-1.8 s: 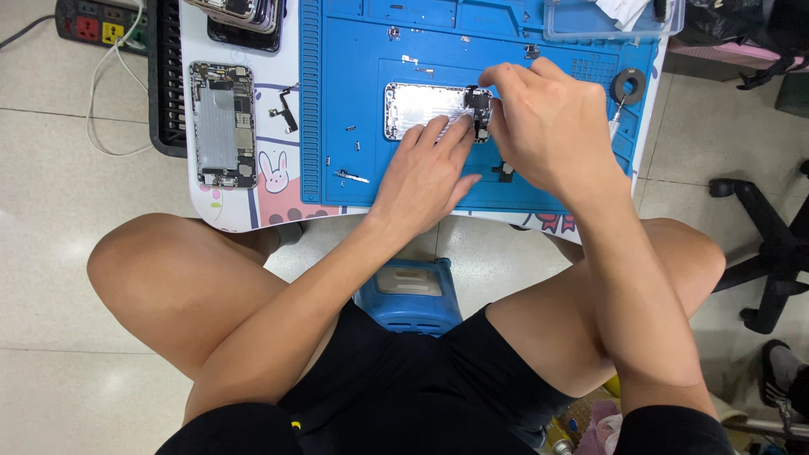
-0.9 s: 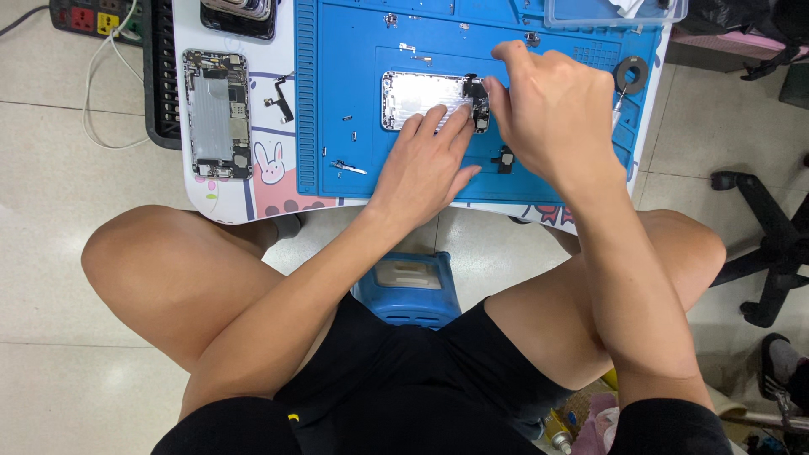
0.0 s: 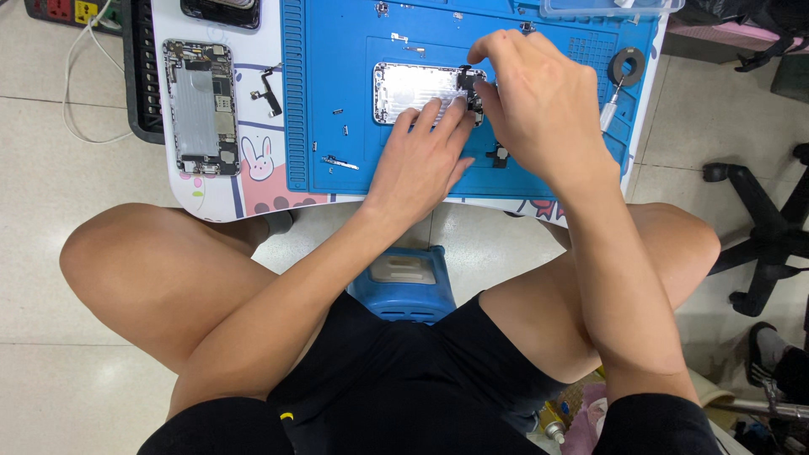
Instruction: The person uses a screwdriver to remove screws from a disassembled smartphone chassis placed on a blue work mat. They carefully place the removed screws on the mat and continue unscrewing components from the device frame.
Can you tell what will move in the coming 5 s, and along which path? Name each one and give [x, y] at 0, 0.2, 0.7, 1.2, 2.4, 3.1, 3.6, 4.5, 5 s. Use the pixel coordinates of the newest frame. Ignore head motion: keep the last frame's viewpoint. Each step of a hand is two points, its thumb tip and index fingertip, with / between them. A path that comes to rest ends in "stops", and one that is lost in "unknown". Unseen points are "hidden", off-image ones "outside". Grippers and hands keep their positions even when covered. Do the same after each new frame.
light blue precision screwdriver: hidden [495, 87] hidden hidden [579, 90] [566, 90] [555, 85] [552, 91] [561, 100]
left hand: [472, 158]/[469, 111] [472, 160]/[469, 111] [469, 158]/[469, 114] [471, 161]/[469, 111] [477, 165]/[473, 111] [473, 154]/[474, 112] [479, 150]/[473, 108] [482, 116]/[483, 113] [483, 120]/[483, 117]
right hand: [486, 80]/[485, 58] [499, 85]/[487, 71] [487, 88]/[487, 85] [482, 79]/[493, 75] [568, 72]/[568, 79] [600, 71]/[576, 83] [590, 61]/[571, 77] [588, 61]/[564, 82] [593, 75]/[576, 86]

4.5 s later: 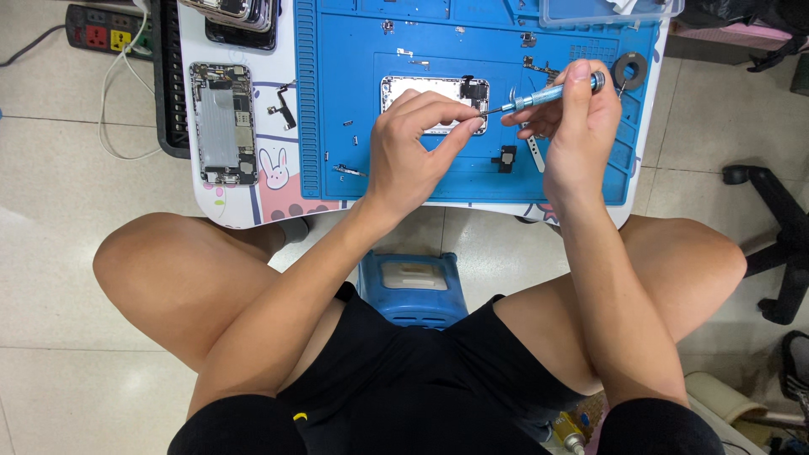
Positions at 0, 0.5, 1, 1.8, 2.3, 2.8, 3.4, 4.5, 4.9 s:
light blue precision screwdriver: [546, 96] [553, 104] [562, 100] [556, 95] [550, 97] [550, 99] [549, 98] [558, 90] [540, 81]
left hand: [478, 122]/[479, 118] [479, 125]/[480, 122] [481, 123]/[481, 123] [472, 121]/[468, 125] [471, 124]/[474, 122] [469, 125]/[474, 123] [471, 124]/[474, 122] [479, 136]/[466, 115] [491, 174]/[469, 115]
right hand: [578, 66]/[558, 87] [581, 79]/[567, 90] [538, 92]/[536, 99] [539, 85]/[532, 91] [537, 89]/[522, 95] [532, 92]/[518, 98] [535, 91]/[524, 96] [549, 83]/[531, 90] [519, 75]/[514, 82]

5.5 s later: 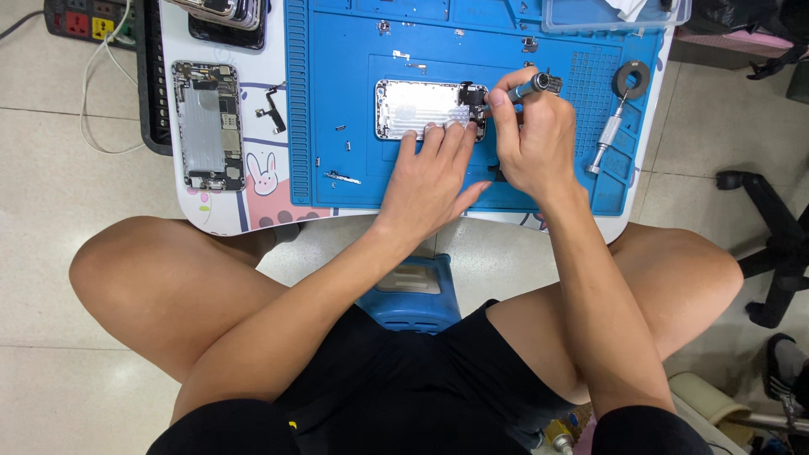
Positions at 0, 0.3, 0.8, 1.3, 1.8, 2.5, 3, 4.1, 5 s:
light blue precision screwdriver: [521, 92] [513, 96] [512, 98] [506, 98] [503, 98] [484, 110] hidden hidden hidden
right hand: [499, 90]/[498, 98] [494, 95]/[493, 99] [490, 97]/[492, 103] [484, 95]/[490, 101] [475, 92]/[496, 79] [483, 79]/[486, 72] [498, 87]/[488, 71] [478, 87]/[494, 85] [486, 91]/[494, 84]

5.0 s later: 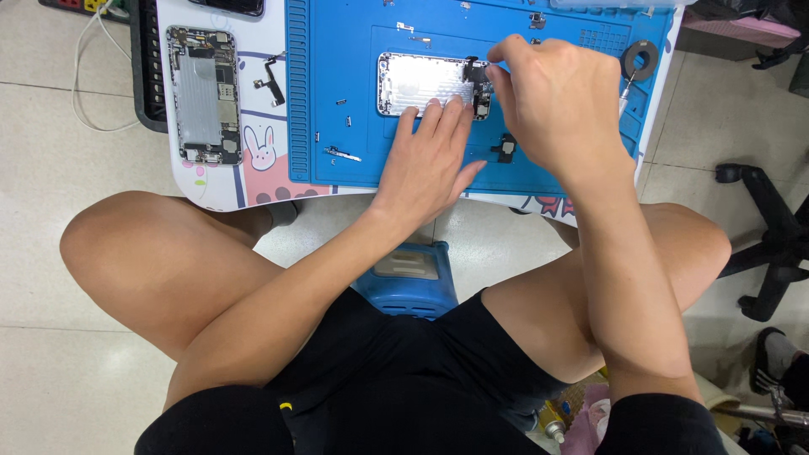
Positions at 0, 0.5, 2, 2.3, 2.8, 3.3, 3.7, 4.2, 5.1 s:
light blue precision screwdriver: hidden hidden [525, 84] [566, 81] [642, 86] [662, 98] [620, 105] [549, 181] [574, 239]
left hand: [486, 163]/[463, 104] [485, 164]/[462, 108] [482, 168]/[470, 107] [489, 163]/[472, 103] [421, 117]/[434, 103] [408, 140]/[401, 132] [400, 135]/[404, 143] [407, 143]/[410, 147] [391, 141]/[400, 148]
right hand: [494, 65]/[502, 58] [487, 65]/[495, 47] [515, 54]/[519, 37] [585, 52]/[579, 41] [626, 70]/[645, 72] [664, 85]/[656, 87] [620, 91]/[609, 92] [545, 172]/[536, 169] [572, 231]/[559, 230]

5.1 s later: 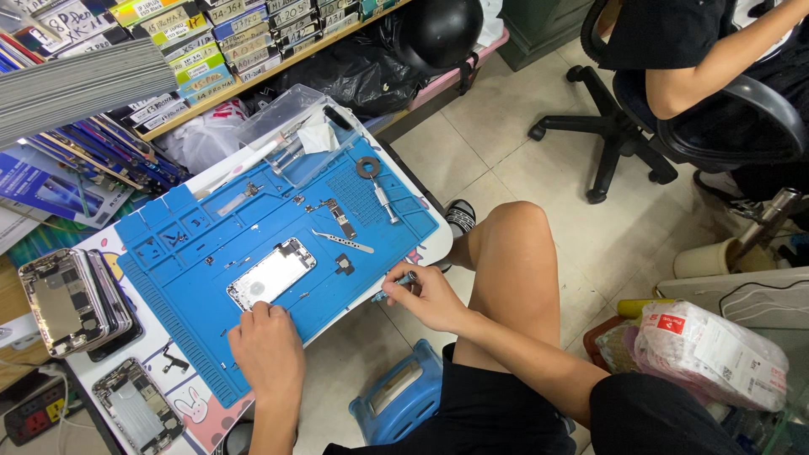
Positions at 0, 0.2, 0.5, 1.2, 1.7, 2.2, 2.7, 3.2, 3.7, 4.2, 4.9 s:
light blue precision screwdriver: [394, 287] [394, 286] [388, 286] [298, 257] [279, 223] [311, 184] [310, 195] [299, 234] [286, 246] [291, 238] [295, 236]
left hand: [269, 329]/[280, 327] [269, 328]/[276, 323] [276, 315]/[278, 319] [266, 317]/[275, 325] [267, 324]/[281, 330] [266, 326]/[274, 323] [245, 285]/[257, 286] [250, 277]/[266, 266] [241, 278]/[259, 267] [247, 279]/[262, 265] [255, 283]/[246, 275]
right hand: [385, 285]/[385, 289] [382, 284]/[381, 289] [374, 287]/[373, 291] [284, 257]/[282, 260] [277, 211]/[264, 213] [322, 169]/[301, 170] [327, 182]/[299, 186] [280, 241]/[286, 238] [263, 257]/[274, 251] [273, 246]/[282, 239] [282, 241]/[289, 239]

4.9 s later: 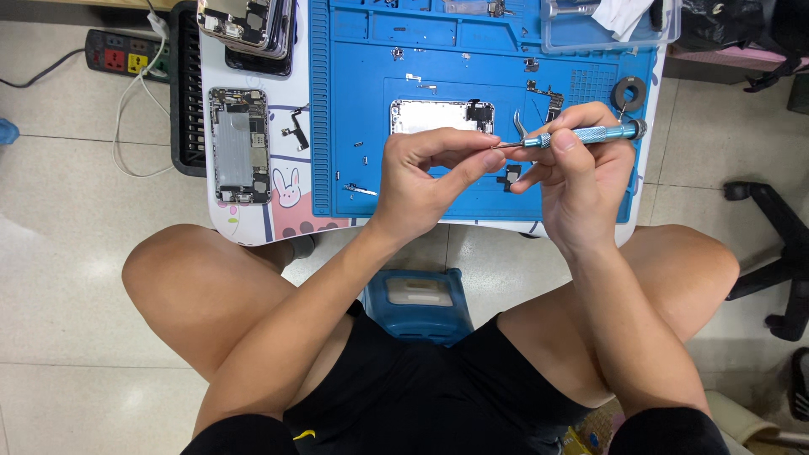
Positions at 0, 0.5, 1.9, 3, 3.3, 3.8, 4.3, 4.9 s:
light blue precision screwdriver: [576, 136] [586, 137] [581, 142] [588, 143] [586, 141] [584, 142] [603, 141] [528, 153]
left hand: [499, 156]/[500, 138] [500, 160]/[503, 147] [494, 162]/[500, 151] [499, 158]/[509, 152] [501, 163]/[508, 146] [501, 166]/[507, 158] [487, 170]/[483, 148] [480, 177]/[475, 148]
right hand: [563, 131]/[556, 129] [578, 132]/[570, 128] [557, 136]/[557, 134] [566, 138]/[564, 136] [568, 136]/[564, 135] [567, 137]/[562, 136] [590, 134]/[587, 135] [508, 139]/[506, 146]

